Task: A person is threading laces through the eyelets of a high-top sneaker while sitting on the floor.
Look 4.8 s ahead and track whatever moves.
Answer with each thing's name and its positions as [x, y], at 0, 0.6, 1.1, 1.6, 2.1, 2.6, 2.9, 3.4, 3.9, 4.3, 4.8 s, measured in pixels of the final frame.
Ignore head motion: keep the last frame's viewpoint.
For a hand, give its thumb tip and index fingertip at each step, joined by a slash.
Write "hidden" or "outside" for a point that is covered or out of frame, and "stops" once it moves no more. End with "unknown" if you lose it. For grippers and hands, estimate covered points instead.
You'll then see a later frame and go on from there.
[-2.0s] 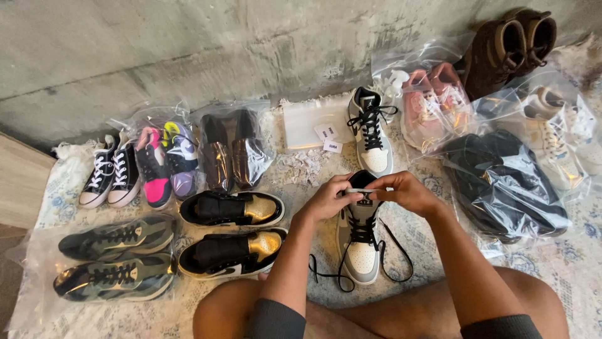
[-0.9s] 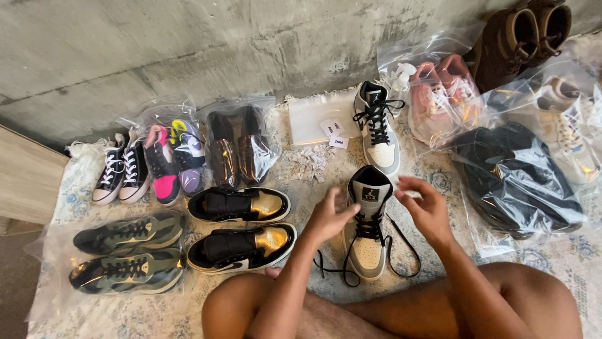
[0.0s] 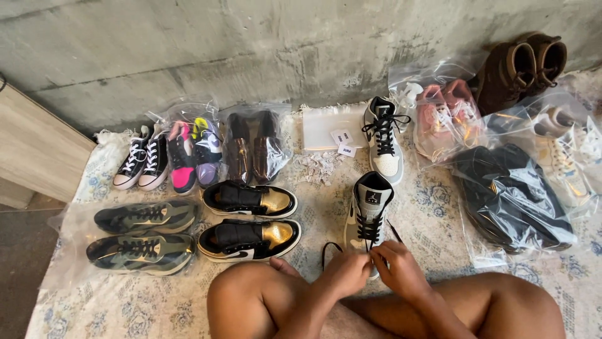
black shoelace: [369, 240] [362, 245] [361, 249] [368, 257] [366, 253] [362, 254] [357, 256] [366, 249] [344, 233] [363, 249] [360, 255]
left hand: [366, 268]/[367, 271] [355, 297]/[356, 290] [363, 307]/[356, 301] [372, 254]/[360, 252] [360, 244]/[355, 249] [364, 240]/[356, 251] [359, 237]/[355, 247] [357, 269]/[362, 253] [365, 282]/[364, 284] [393, 319]/[392, 310] [311, 263]/[316, 258]
right hand: [377, 257]/[371, 255] [374, 280]/[370, 272] [360, 272]/[359, 269] [367, 270]/[371, 277] [356, 281]/[361, 288] [345, 289]/[347, 293] [338, 292]/[341, 294] [397, 226]/[395, 245] [333, 213]/[334, 202] [382, 240]/[376, 253] [378, 240]/[370, 241]

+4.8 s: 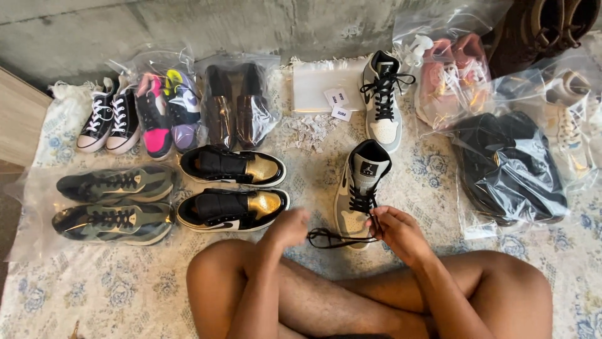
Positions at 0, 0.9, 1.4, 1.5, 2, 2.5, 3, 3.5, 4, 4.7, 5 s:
black shoelace: [359, 226] [373, 198] [381, 211] [383, 221] [371, 211] [365, 202] [368, 197] [366, 209] [352, 199] [356, 206] [360, 208]
left hand: [306, 231]/[311, 226] [335, 177]/[339, 190] [298, 172]/[315, 180] [290, 174]/[307, 182] [342, 195]/[335, 185] [349, 199]/[342, 194] [362, 205]/[359, 209] [361, 215]/[356, 183] [379, 214]/[365, 232] [346, 193]/[355, 195] [352, 187]/[360, 191]
right hand: [380, 211]/[371, 211] [425, 205]/[415, 218] [509, 193]/[487, 219] [533, 195]/[502, 219] [425, 192]/[411, 207] [380, 210]/[389, 212] [370, 212]/[375, 215] [363, 236]/[366, 245] [326, 170]/[333, 182] [366, 224]/[362, 210] [369, 236]/[366, 235]

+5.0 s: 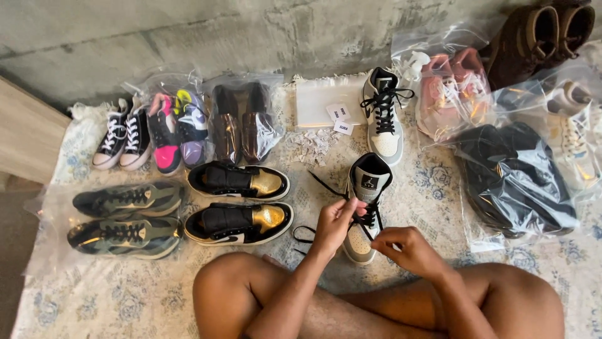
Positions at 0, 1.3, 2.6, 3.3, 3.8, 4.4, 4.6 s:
left hand: [355, 202]/[364, 206] [325, 187]/[335, 187] [368, 226]/[366, 225] [358, 230]/[361, 205] [356, 216]/[361, 214] [300, 188]/[296, 176] [304, 187]/[301, 180]
right hand: [375, 251]/[372, 250] [407, 269]/[415, 276] [358, 241]/[360, 243] [370, 242]/[370, 248] [369, 244]/[371, 252] [385, 259]/[384, 260] [386, 261]/[385, 262]

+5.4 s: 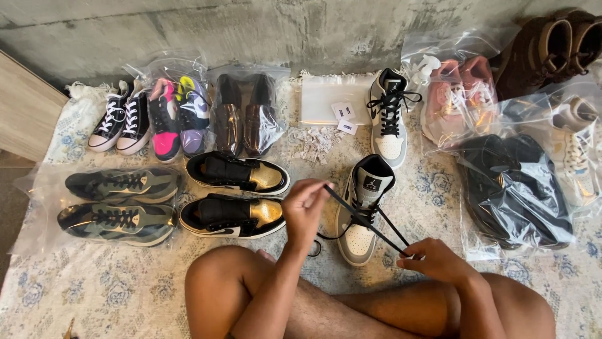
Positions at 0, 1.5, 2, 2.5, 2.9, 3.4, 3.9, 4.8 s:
black shoelace: [366, 220] [375, 216] [370, 217] [385, 218] [382, 213] [377, 213] [377, 219] [375, 215]
left hand: [328, 188]/[328, 181] [371, 223]/[371, 230] [358, 211]/[367, 191] [354, 221]/[353, 225] [331, 223]/[333, 211] [327, 220]/[324, 209] [345, 211]/[346, 201] [380, 225]/[379, 229]
right hand: [401, 265]/[401, 262] [373, 224]/[379, 205] [380, 223]/[378, 215] [435, 219]/[431, 216] [491, 203]/[472, 206] [479, 204]/[468, 202] [444, 209]/[433, 212] [393, 226]/[398, 203]

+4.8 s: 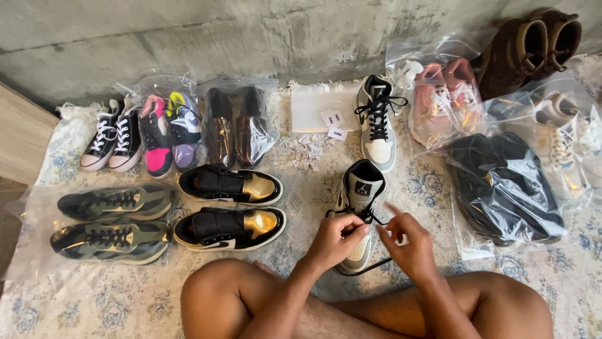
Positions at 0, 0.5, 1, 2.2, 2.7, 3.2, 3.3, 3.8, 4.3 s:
black shoelace: [363, 219] [367, 217] [381, 221] [383, 206] [381, 208] [377, 210] stops
left hand: [367, 230]/[366, 234] [372, 231]/[372, 234] [374, 216]/[372, 209] [381, 207]/[380, 198] [374, 202]/[377, 195] [369, 203]/[373, 196] [369, 203]/[374, 196] [371, 198]/[374, 195] [365, 203]/[366, 195]
right hand: [382, 229]/[385, 207] [378, 229]/[377, 219] [409, 210]/[413, 202] [393, 198]/[396, 192] [386, 199]/[391, 193] [383, 201]/[386, 195] [383, 201]/[386, 196] [375, 198]/[384, 193] [381, 206]/[384, 200]

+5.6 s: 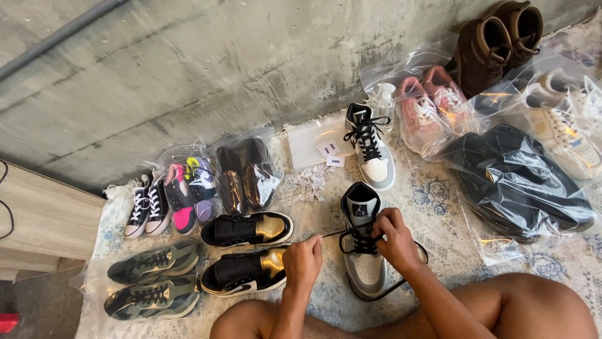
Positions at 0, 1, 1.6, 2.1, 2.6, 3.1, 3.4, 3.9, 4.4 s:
left hand: [316, 243]/[319, 235] [329, 243]/[325, 227] [348, 232]/[345, 233] [338, 234]/[335, 231] [346, 231]/[342, 231] [336, 234]/[333, 231] [342, 234]/[337, 230] [346, 237]/[344, 236] [338, 234]/[335, 236]
right hand: [383, 239]/[380, 235] [388, 256]/[398, 254] [383, 240]/[395, 250] [388, 219]/[399, 237] [381, 221]/[398, 238] [378, 222]/[392, 237] [377, 221]/[389, 232] [371, 223]/[383, 234] [370, 226]/[383, 230]

